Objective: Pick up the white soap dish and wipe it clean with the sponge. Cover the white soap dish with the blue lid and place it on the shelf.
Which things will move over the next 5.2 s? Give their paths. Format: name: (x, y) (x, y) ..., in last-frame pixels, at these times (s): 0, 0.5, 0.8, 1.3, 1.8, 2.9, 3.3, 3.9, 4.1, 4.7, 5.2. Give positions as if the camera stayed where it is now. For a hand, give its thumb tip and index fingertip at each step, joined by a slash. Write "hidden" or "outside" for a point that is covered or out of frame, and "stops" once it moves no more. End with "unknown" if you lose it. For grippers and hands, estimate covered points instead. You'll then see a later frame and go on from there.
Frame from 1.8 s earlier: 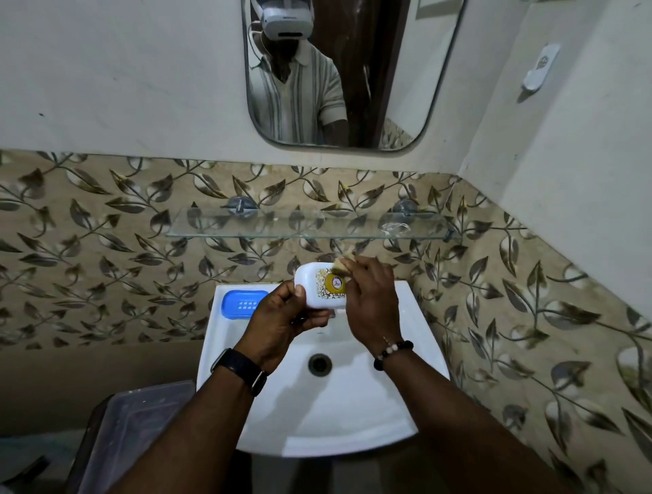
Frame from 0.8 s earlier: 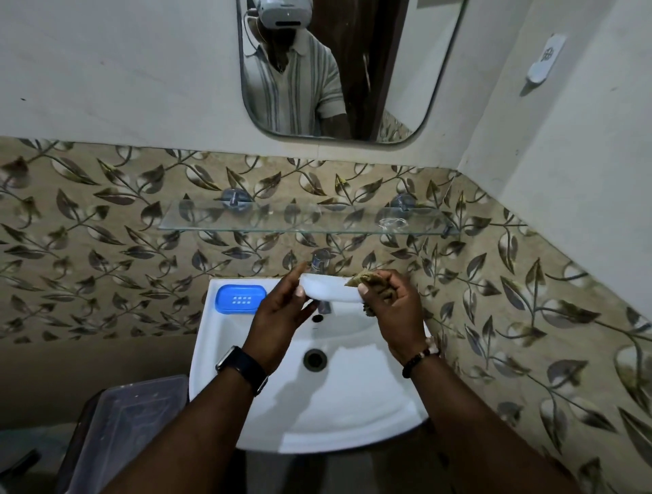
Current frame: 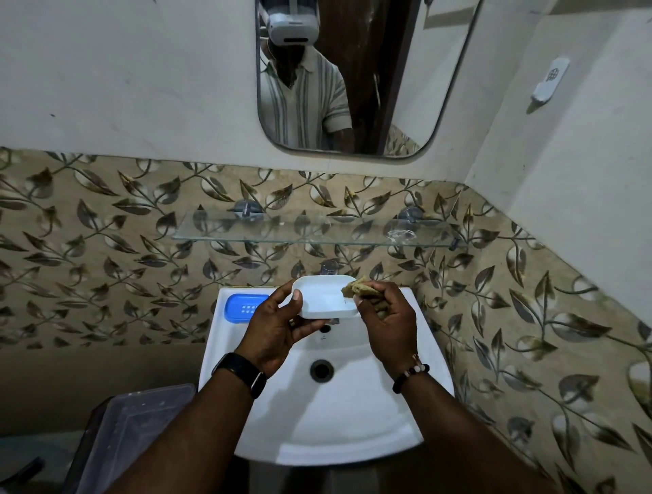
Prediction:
white soap dish: (326, 296) (313, 301) (312, 307) (317, 308) (320, 294) (322, 289) (302, 296) (243, 330) (228, 339) (212, 361) (210, 358)
olive-green sponge pad: (360, 291) (376, 297) (376, 302) (392, 317) (382, 311) (380, 305) (398, 305) stops
left hand: (301, 290)/(306, 282) (285, 297)/(292, 288) (285, 303)/(294, 294) (289, 303)/(297, 293) (294, 290)/(300, 280) (295, 287)/(302, 277) (275, 295)/(279, 281) (213, 333)/(222, 323) (195, 346)/(205, 339) (176, 367)/(184, 354) (174, 365)/(181, 351)
right hand: (359, 298)/(362, 285) (372, 297)/(375, 293) (377, 299)/(375, 293) (397, 292)/(396, 287) (396, 296)/(403, 281) (390, 296)/(397, 284) (323, 305)/(326, 283) (266, 338)/(279, 339) (273, 326)/(267, 312) (253, 335)/(246, 294) (265, 319)/(253, 307)

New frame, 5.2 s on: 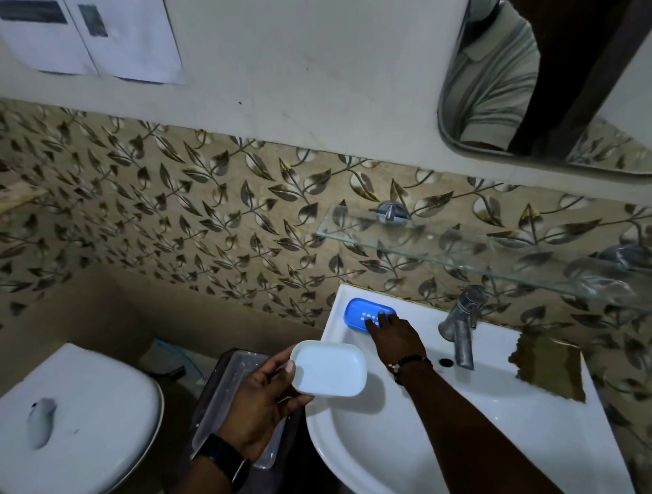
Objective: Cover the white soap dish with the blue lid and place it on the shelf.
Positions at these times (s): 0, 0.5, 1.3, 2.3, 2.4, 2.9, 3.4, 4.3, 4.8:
white soap dish: (328, 369) (329, 366) (350, 323) (417, 304) (417, 303) (415, 307) (414, 313) (414, 319) (413, 329)
blue slotted soap dish lid: (368, 316) (378, 313) (410, 290) (428, 338) (428, 338) (422, 338) (423, 346) (413, 346) (411, 353)
left hand: (295, 365)/(302, 349) (295, 365)/(304, 351) (323, 330)/(324, 309) (383, 330)/(379, 292) (380, 332)/(379, 294) (373, 341)/(377, 298) (375, 345)/(377, 301) (383, 345)/(382, 299) (413, 353)/(390, 289)
right hand: (382, 333)/(371, 314) (392, 334)/(382, 315) (445, 323)/(433, 296) (493, 335)/(471, 309) (494, 333)/(475, 310) (489, 334)/(479, 312) (481, 326)/(473, 318) (443, 354)/(456, 288) (420, 372)/(444, 320)

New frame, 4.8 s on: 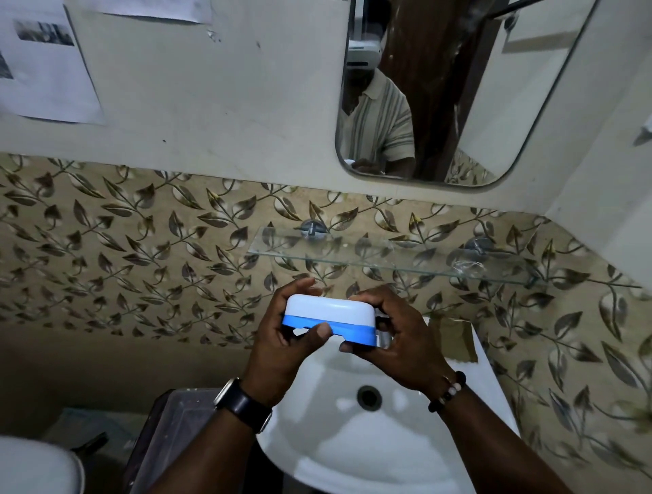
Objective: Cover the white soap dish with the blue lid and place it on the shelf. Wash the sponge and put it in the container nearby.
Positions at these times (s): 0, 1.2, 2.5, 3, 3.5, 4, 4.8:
white soap dish: (330, 310) (318, 302) (400, 216) (402, 232) (398, 242) stops
blue slotted soap dish lid: (332, 330) (319, 323) (395, 239) (399, 252) (395, 260) (400, 260) (389, 256)
left hand: (330, 325)/(311, 284) (309, 308)/(295, 278) (392, 232)/(383, 200) (391, 248)/(385, 219) (389, 258)/(384, 228) (398, 263)/(393, 235) (440, 354)/(439, 326)
right hand: (339, 341)/(352, 299) (334, 330)/(342, 286) (411, 239)/(422, 206) (411, 251)/(417, 221) (410, 259)/(418, 225) (414, 269)/(436, 229) (446, 358)/(471, 314)

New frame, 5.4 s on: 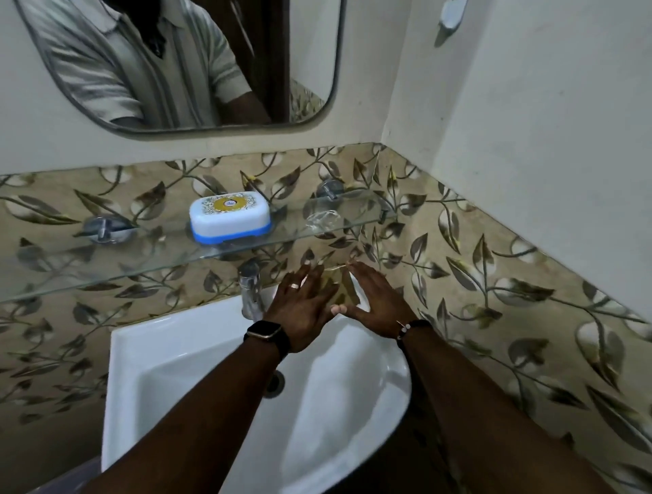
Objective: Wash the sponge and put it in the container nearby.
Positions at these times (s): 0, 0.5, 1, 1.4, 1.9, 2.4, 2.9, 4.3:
olive-green sponge pad: (341, 287) (341, 287) (331, 287) (344, 282) (304, 247) outside outside outside
left hand: (336, 303)/(334, 283) (324, 310)/(331, 287) (319, 326)/(331, 311) (331, 288)/(331, 281) (271, 262)/(274, 247) outside outside outside
right hand: (336, 305)/(349, 261) (344, 308)/(335, 286) (348, 300)/(343, 304) (365, 273)/(354, 263) (336, 236)/(321, 221) outside outside outside

